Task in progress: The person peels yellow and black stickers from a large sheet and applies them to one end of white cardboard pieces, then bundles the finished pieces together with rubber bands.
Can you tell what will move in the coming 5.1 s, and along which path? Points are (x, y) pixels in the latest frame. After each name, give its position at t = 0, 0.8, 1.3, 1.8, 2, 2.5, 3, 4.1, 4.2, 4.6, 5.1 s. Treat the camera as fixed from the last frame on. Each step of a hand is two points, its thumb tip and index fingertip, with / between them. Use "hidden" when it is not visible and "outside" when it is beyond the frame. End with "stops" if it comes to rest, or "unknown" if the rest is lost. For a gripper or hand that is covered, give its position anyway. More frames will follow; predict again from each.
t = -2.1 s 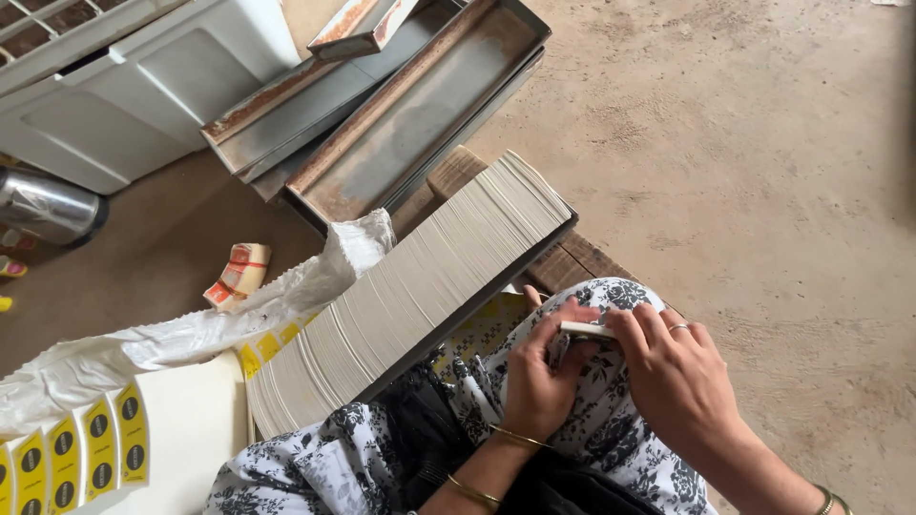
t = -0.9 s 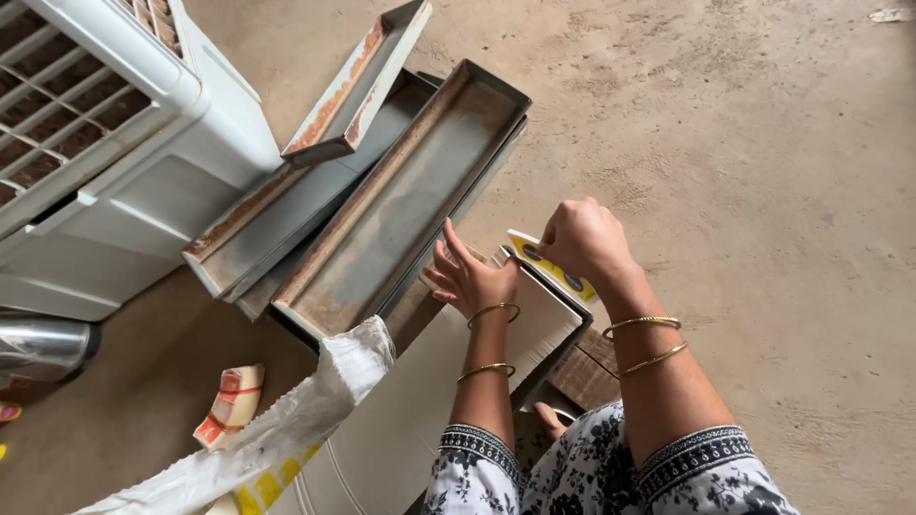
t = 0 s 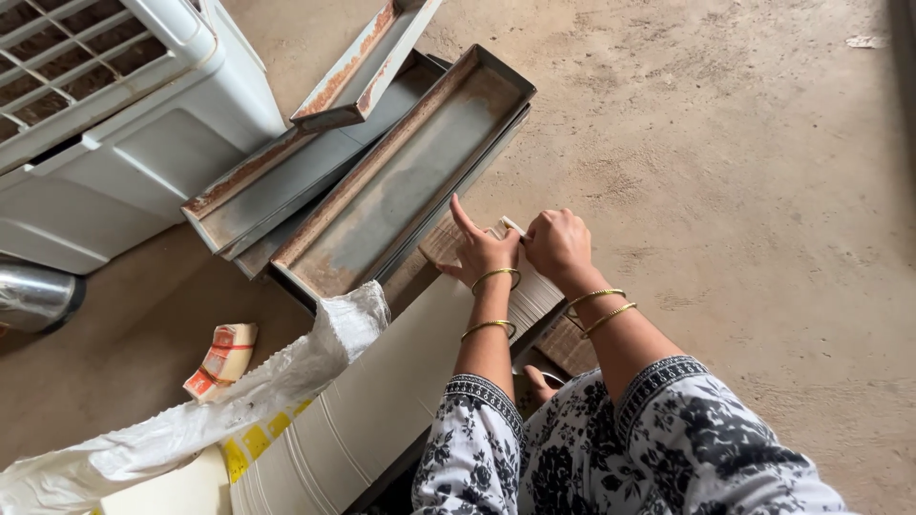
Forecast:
long metal tray packed with paper cup blanks: (394, 381) (394, 381) (394, 381) (403, 385) (413, 383) (406, 398) (463, 396) (446, 365) (446, 365) (447, 366) (433, 365)
wooden block: (565, 340) (565, 340) (565, 340) (588, 326) (640, 328) (709, 289) stops
left hand: (516, 231)/(450, 195) (513, 231)/(449, 199) (552, 279)/(526, 275) (567, 254)/(556, 265) (561, 249)/(551, 257) (547, 256)/(549, 238) outside (355, 490)/(360, 489) (293, 487)/(286, 495) (267, 484)/(262, 494) (260, 473)/(262, 509)
right hand: (533, 235)/(532, 237) (536, 245)/(539, 242) (600, 280)/(601, 256) (559, 370)/(583, 263) (597, 360)/(629, 251) (787, 330)/(844, 262) (580, 478)/(565, 424) (543, 303)/(542, 275) (553, 261)/(562, 241) (551, 246)/(569, 240) (547, 251)/(559, 248)

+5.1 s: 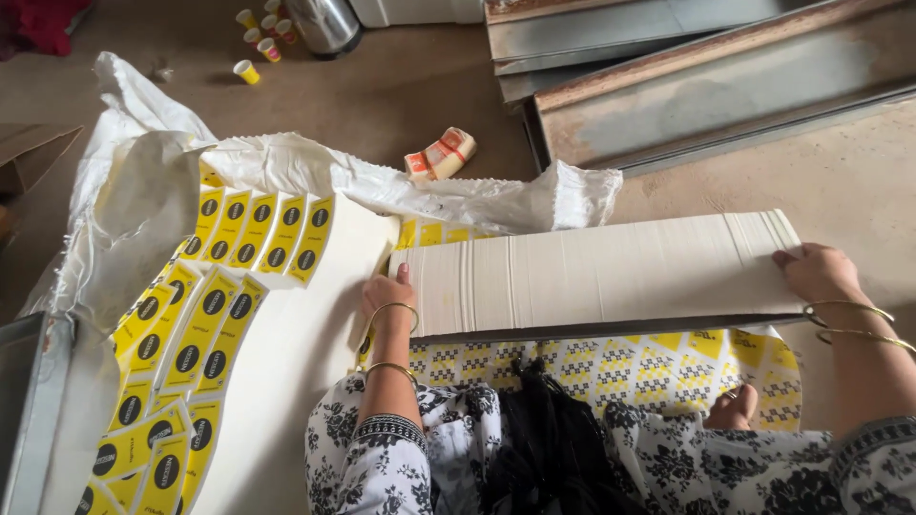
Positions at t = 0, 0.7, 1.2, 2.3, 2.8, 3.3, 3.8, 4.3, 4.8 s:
long metal tray packed with paper cup blanks: (595, 278) (607, 276) (590, 307) (617, 313) (631, 305) stops
cream and orange rubber-banded paper bundle: (442, 156) (442, 156) (442, 156) (442, 156) (442, 156) (442, 156) (442, 156) (442, 156) (467, 160)
white and red rubber-banded paper bundle: hidden hidden hidden hidden hidden hidden (632, 425) (478, 287) (539, 212)
left hand: (404, 263)/(388, 289) (399, 271)/(382, 267) (404, 268)/(387, 278) (410, 273)/(401, 253) (369, 269)/(361, 262) (388, 272)/(387, 266) (561, 426)/(605, 385) (490, 293)/(456, 255) (475, 168)/(462, 144)
right hand: (770, 255)/(783, 261) (807, 287)/(829, 276) (802, 298)/(822, 313) outside unknown

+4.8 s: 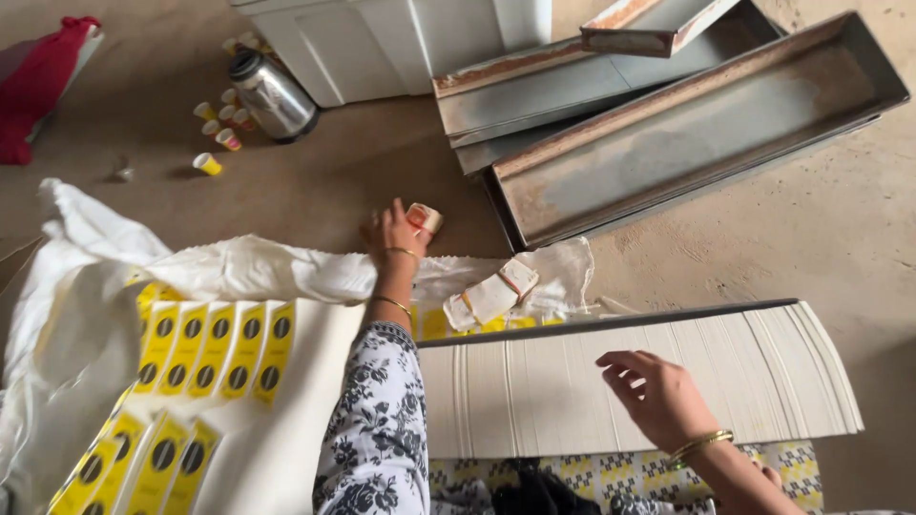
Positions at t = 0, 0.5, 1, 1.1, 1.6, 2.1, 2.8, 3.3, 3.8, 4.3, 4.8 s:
cream and orange rubber-banded paper bundle: (415, 223) (471, 325) (553, 418) (512, 450) (335, 364) (395, 354) (446, 334) (504, 315) (608, 340) (693, 297) (776, 294)
left hand: (425, 231)/(407, 208) (430, 323)/(468, 314) (595, 479)/(538, 389) (533, 483)/(485, 401) (359, 390)/(304, 366) (402, 371)/(382, 337) (479, 364)/(465, 326) (528, 345)/(518, 305) (617, 356)/(616, 317) (715, 348)/(716, 307) (793, 349)/(770, 311)
right hand: (610, 375)/(602, 362) (591, 400)/(561, 349) (589, 416)/(579, 393) (574, 442)/(542, 413) (664, 442)/(658, 415) (823, 258)/(846, 247) (800, 320)/(835, 347) (785, 315)/(825, 337) (803, 323)/(825, 334) (865, 312)/(855, 291) outside

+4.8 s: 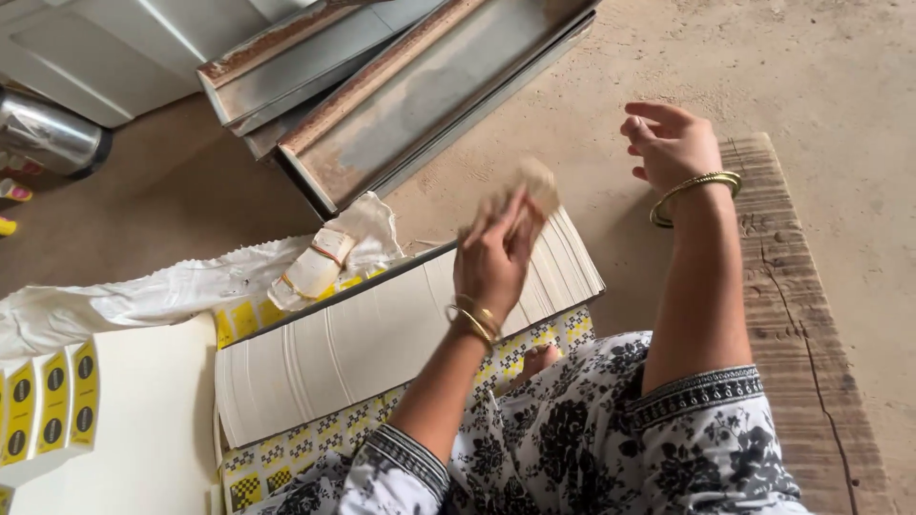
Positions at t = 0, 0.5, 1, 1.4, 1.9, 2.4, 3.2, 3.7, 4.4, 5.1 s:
cream and orange rubber-banded paper bundle: (527, 203) (587, 242) (460, 179) (399, 219) stops
left hand: (531, 242)/(515, 218) (579, 261)/(598, 235) (473, 209)/(465, 167) (484, 233)/(469, 221) (472, 233)/(473, 233) (471, 234)/(472, 235) (551, 236)/(523, 206) (529, 207)/(532, 210) (557, 236)/(540, 199) (508, 237)/(485, 209)
right hand: (634, 117)/(632, 105) (661, 99)/(663, 85) (582, 206)/(580, 199) (555, 238)/(561, 233) (557, 231)/(562, 227) (555, 235)/(565, 237) (564, 236)/(562, 239) (554, 236)/(555, 237) (559, 237)/(554, 234) (573, 247)/(587, 253)

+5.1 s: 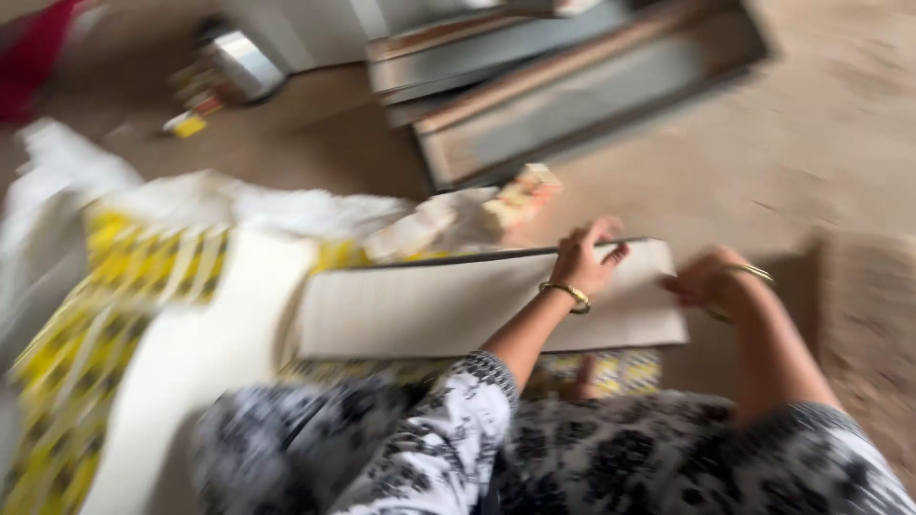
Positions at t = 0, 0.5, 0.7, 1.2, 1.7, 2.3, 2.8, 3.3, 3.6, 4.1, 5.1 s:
handful of loose yellow cup blanks: hidden hidden hidden (222, 279) (291, 334) (256, 304) (446, 374) (452, 389) (461, 375) (445, 394) (392, 437)
single yellow cup blank with black logos: hidden hidden hidden hidden hidden (274, 343) (395, 443) (424, 361) (432, 358) (362, 364) (263, 424)
left hand: (617, 255)/(603, 221) (250, 290)/(238, 288) (237, 280)/(236, 280) (235, 273)/(224, 270) (304, 340)/(298, 325) (266, 344)/(266, 335) (376, 441)/(373, 430) (399, 360)/(391, 343) (359, 344)/(353, 330) (326, 382)/(327, 373) (253, 468)/(272, 450)

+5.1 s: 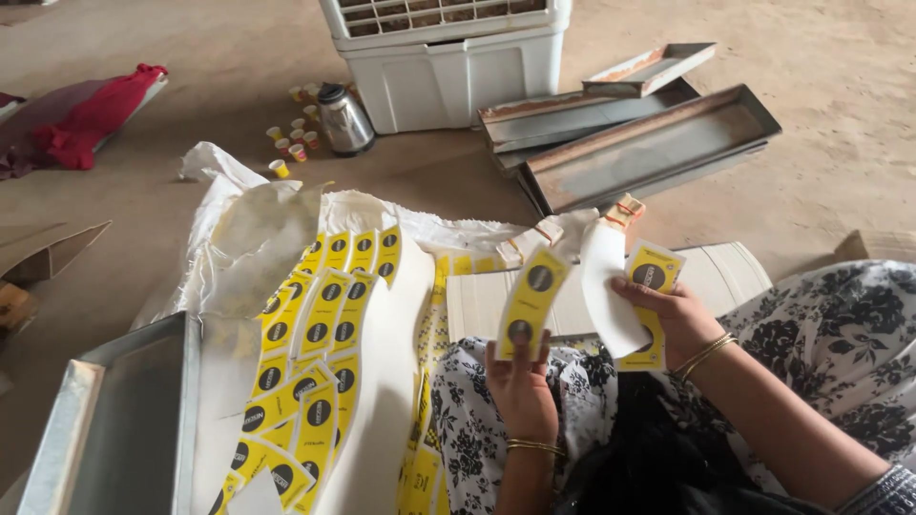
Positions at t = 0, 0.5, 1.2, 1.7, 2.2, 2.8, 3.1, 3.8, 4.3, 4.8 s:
handful of loose yellow cup blanks: (647, 308) (626, 270) (646, 254) (574, 323) (607, 272) (607, 276) (623, 280) (488, 245) (402, 243) (399, 236)
single yellow cup blank with black logos: (530, 305) (565, 352) (632, 257) (555, 336) (591, 265) hidden hidden hidden hidden hidden
left hand: (527, 338)/(525, 335) (544, 310)/(534, 285) (605, 263)/(602, 285) (526, 262)/(537, 273) (553, 262)/(539, 270) (608, 306)/(589, 297) (424, 236)/(419, 239) (403, 243)/(385, 242) (362, 261)/(359, 257) (375, 255)/(376, 209)
right hand: (628, 285)/(620, 284) (641, 291)/(631, 259) (675, 216)/(627, 210) (550, 319)/(548, 304) (636, 247)/(589, 242) (600, 261)/(581, 252) (614, 263)/(600, 258) (468, 232)/(464, 232) (389, 248)/(396, 247) (395, 235)/(402, 233)

